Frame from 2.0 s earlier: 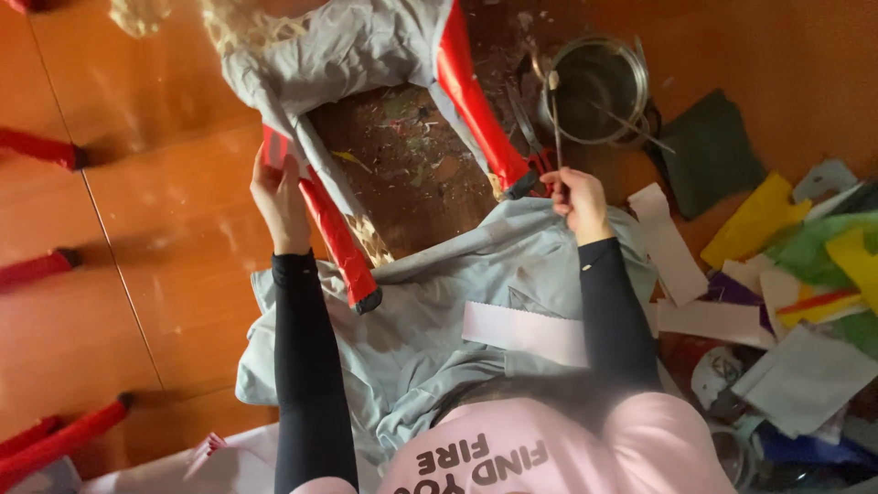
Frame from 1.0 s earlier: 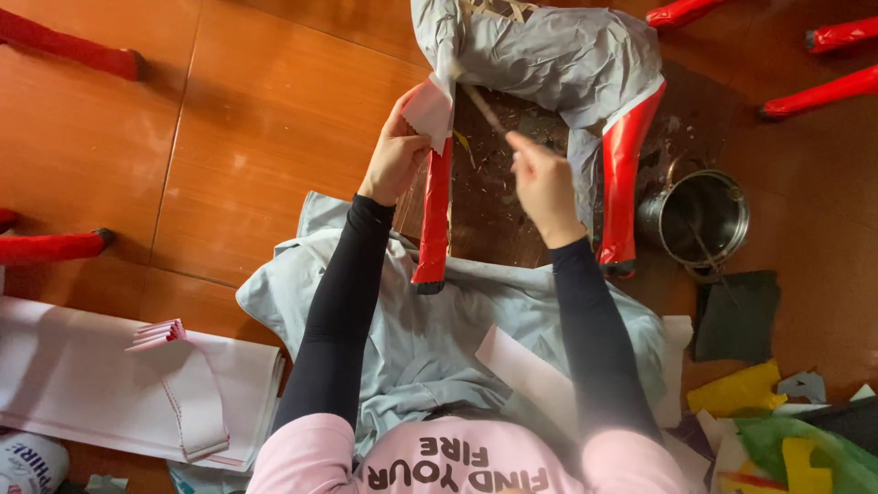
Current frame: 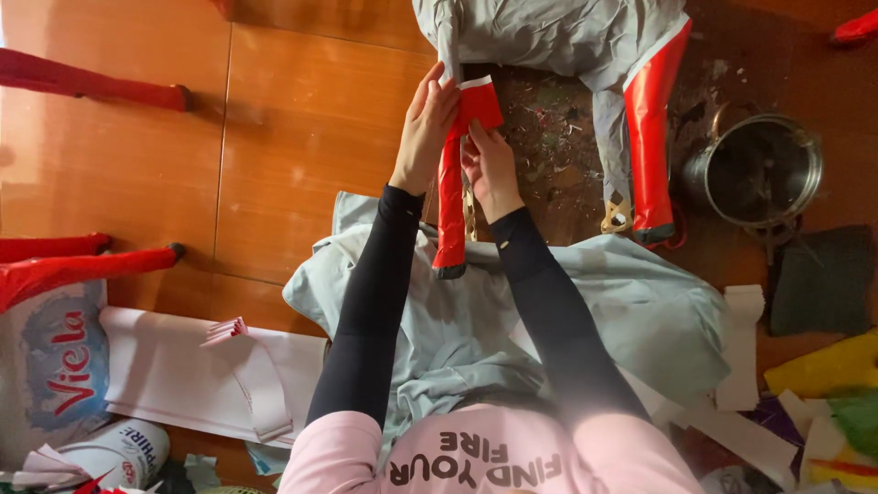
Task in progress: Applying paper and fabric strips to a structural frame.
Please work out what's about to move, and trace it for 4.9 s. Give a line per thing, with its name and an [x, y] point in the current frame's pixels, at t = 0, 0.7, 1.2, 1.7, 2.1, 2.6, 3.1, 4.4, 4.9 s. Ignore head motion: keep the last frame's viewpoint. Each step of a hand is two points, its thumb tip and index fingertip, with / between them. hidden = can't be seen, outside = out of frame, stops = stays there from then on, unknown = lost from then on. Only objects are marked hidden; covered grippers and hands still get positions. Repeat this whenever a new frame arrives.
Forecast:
paper-covered bamboo horse frame: [549, 41] [553, 41] [563, 39] [573, 42] [376, 70] [332, 78] [383, 61] [423, 18] [423, 18]
small red paper piece with white back: [473, 106] [452, 108] [457, 125] hidden hidden hidden hidden hidden hidden
left hand: [431, 86]/[442, 63] [460, 123]/[441, 109] [435, 211]/[413, 180] [417, 220]/[420, 208] [370, 307]/[412, 250] [435, 284]/[429, 229] [469, 224]/[463, 188] [483, 390]/[485, 386] [492, 380]/[486, 380]
right hand: [471, 124]/[470, 126] [459, 101]/[461, 101] [468, 102]/[438, 104] [470, 226]/[477, 181] [552, 344]/[505, 261] [452, 290]/[448, 260] [507, 270]/[515, 243] [746, 289]/[749, 292] [742, 278]/[746, 280]

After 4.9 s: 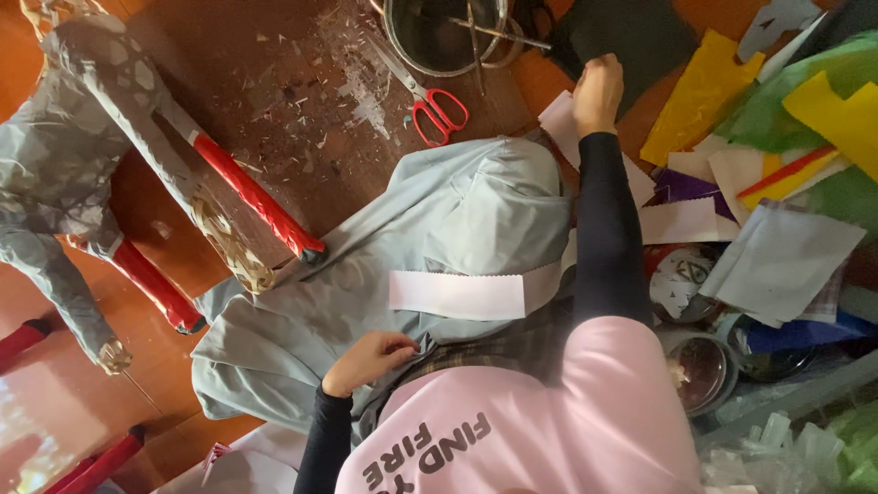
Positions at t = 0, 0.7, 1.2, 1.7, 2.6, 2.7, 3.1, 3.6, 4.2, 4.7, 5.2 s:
black square sheet: [624, 41] [624, 41] [624, 41] [624, 41] [624, 41] [624, 41] [617, 29] [666, 65] [347, 321] [316, 366] [276, 336]
black square sheet: hidden hidden hidden hidden hidden hidden hidden [669, 3] [267, 301] [230, 300] [230, 300]
left hand: [408, 352]/[413, 352] [402, 351]/[408, 348] [402, 347]/[393, 358] [399, 328]/[406, 349] [393, 312]/[401, 335] [392, 311]/[400, 334] [394, 308]/[401, 331] [394, 298]/[406, 314] [373, 292]/[362, 251] [326, 356]/[302, 317] [293, 308]/[275, 288]
right hand: [587, 67]/[591, 66] [588, 70]/[594, 75] [542, 158]/[513, 148] outside [575, 72]/[580, 70] [573, 71]/[582, 71] [618, 47]/[618, 56] [704, 42]/[708, 30] [394, 370]/[372, 363] [387, 303]/[371, 276] [347, 290]/[324, 252]

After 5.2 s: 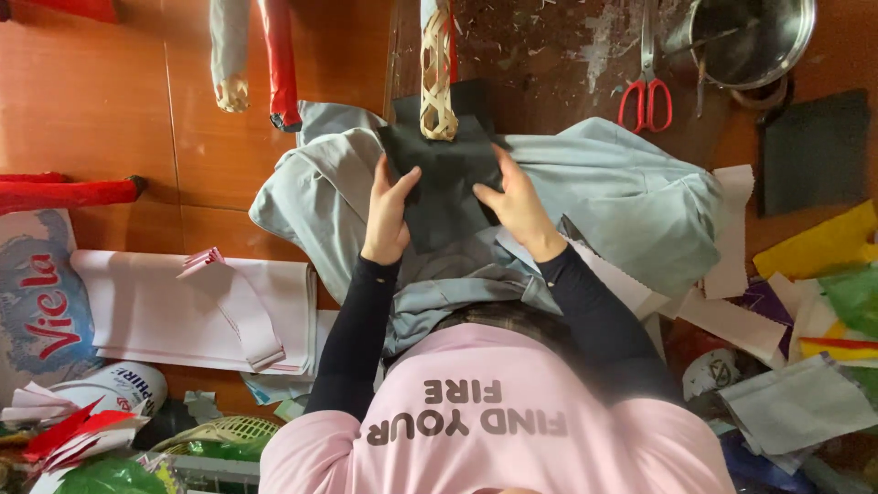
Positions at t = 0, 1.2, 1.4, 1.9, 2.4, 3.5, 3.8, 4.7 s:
black square sheet: [442, 185] [464, 192] [473, 191] [503, 173] [445, 149] [365, 123] [399, 132] [312, 79]
black square sheet: [460, 103] [522, 104] [741, 109] [857, 141] stops
left hand: [414, 170]/[402, 141] [405, 170]/[420, 170] [403, 169]/[423, 169] [410, 150]/[434, 147] [410, 129]/[437, 121] [435, 138]/[463, 134] [435, 134]/[463, 130] [461, 134]/[469, 120]
right hand: [473, 189]/[478, 141] [551, 121]/[557, 127] [781, 146]/[781, 151] [802, 202]/[823, 224] [485, 217]/[469, 192] [528, 147]/[532, 110] [507, 192]/[499, 134] [471, 114]/[482, 113]

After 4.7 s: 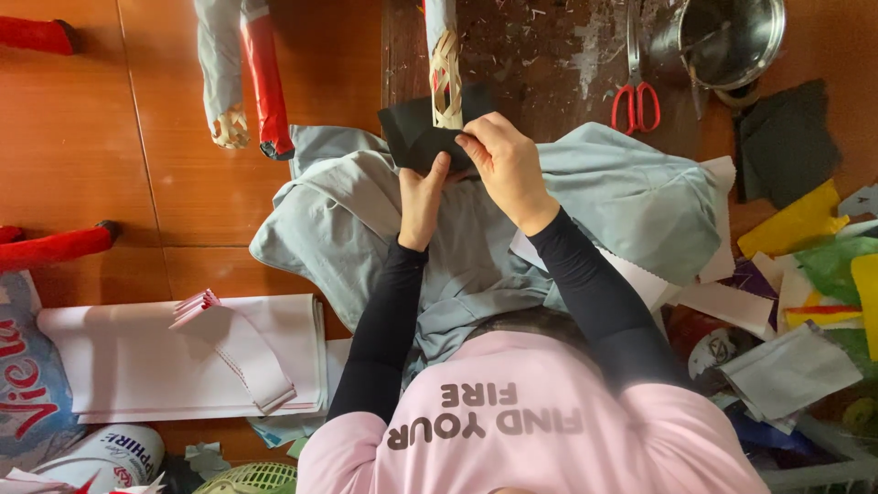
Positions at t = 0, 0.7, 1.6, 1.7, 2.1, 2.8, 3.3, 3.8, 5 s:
paper-covered bamboo horse frame: [230, 25] [240, 33] [240, 21] [242, 22] [241, 25] [243, 34] [241, 30] [248, 3] outside
black square sheet: [432, 137] [460, 146] [475, 147] [481, 147] [486, 158] [473, 152] [472, 150] [470, 149] [452, 157]
left hand: [445, 153]/[451, 138] [441, 134]/[436, 122] [464, 126]/[460, 99] [466, 126]/[467, 104] [473, 127]/[471, 108] [472, 126]/[469, 109] [472, 124]/[478, 114] [463, 120]/[475, 119] [455, 118]/[460, 135]
right hand: [461, 134]/[472, 133] [461, 127]/[468, 127] [502, 168]/[509, 147] [513, 188]/[523, 170] [540, 188]/[543, 173] [481, 172]/[491, 166] [486, 152]/[484, 145] [477, 145]/[477, 131] [545, 213]/[565, 203]

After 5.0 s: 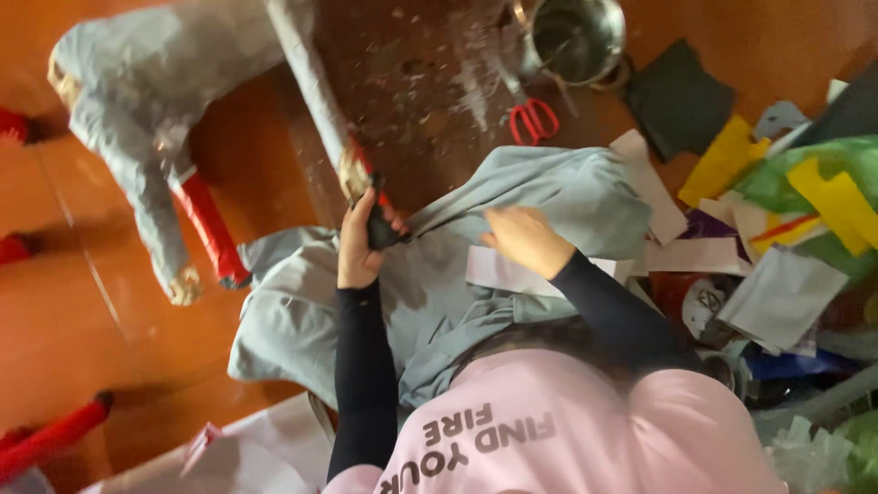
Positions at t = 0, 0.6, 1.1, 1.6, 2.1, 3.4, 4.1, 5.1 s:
paper-covered bamboo horse frame: [185, 62] [192, 51] [194, 46] stops
thin glue applicator stick: [554, 87] [554, 87] [573, 73] [589, 62] [604, 51] [531, 16] hidden hidden
long red paper strip with white back: [510, 272] [547, 246] [625, 53] [605, 117] [667, 154] [648, 135] [639, 77] [530, 100]
left hand: [369, 190]/[380, 202] [357, 193]/[373, 193] [362, 197]/[373, 202] [366, 195]/[376, 200] [365, 196]/[376, 198] [370, 196]/[382, 202] [357, 199]/[373, 196] [345, 210]/[346, 204]
right hand: [482, 238]/[496, 223] [510, 248]/[521, 249] [598, 54]/[604, 53] [577, 102]/[580, 100] [630, 88]/[630, 92] [529, 51]/[542, 37] [419, 137]/[400, 129] [399, 224]/[395, 208]

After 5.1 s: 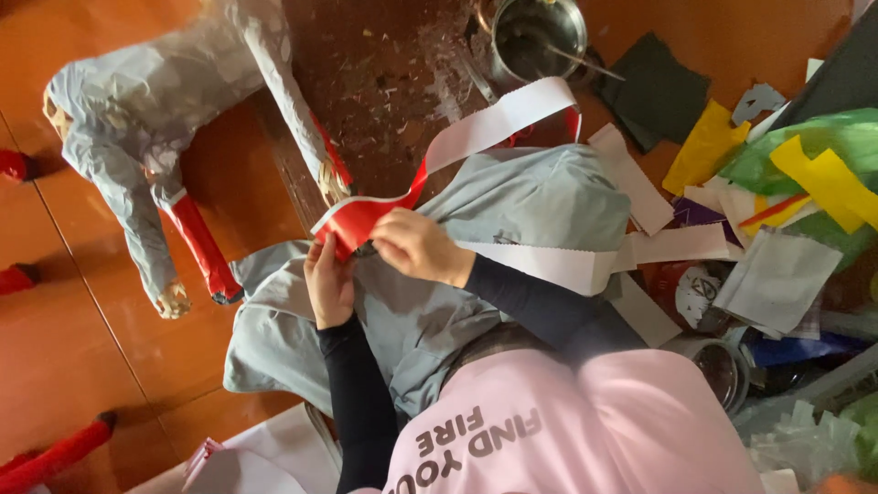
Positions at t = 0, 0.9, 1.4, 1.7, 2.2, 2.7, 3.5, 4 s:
paper-covered bamboo horse frame: [165, 82] [163, 213] [161, 208] [156, 212] [151, 210] [157, 210] [142, 203] [145, 189]
black square sheet: hidden [392, 245] [387, 247] [388, 249] [390, 249] [391, 249] [369, 259] hidden
long red paper strip with white back: [480, 130] [472, 162] [464, 161] [460, 161] [442, 147] [475, 138] [245, 224] [396, 134]
left hand: [327, 235]/[329, 229] [345, 228]/[355, 228] [353, 237]/[351, 219] [373, 225]/[355, 206] [384, 226]/[366, 208] [348, 226]/[374, 207] [231, 217]/[165, 232] [361, 208]/[314, 191]
right hand: [377, 248]/[373, 233] [396, 215]/[393, 204] [402, 212]/[398, 203] [406, 210]/[401, 206] [368, 237]/[362, 209] [353, 206]/[377, 171] [335, 227]/[347, 174] [391, 200]/[389, 211]

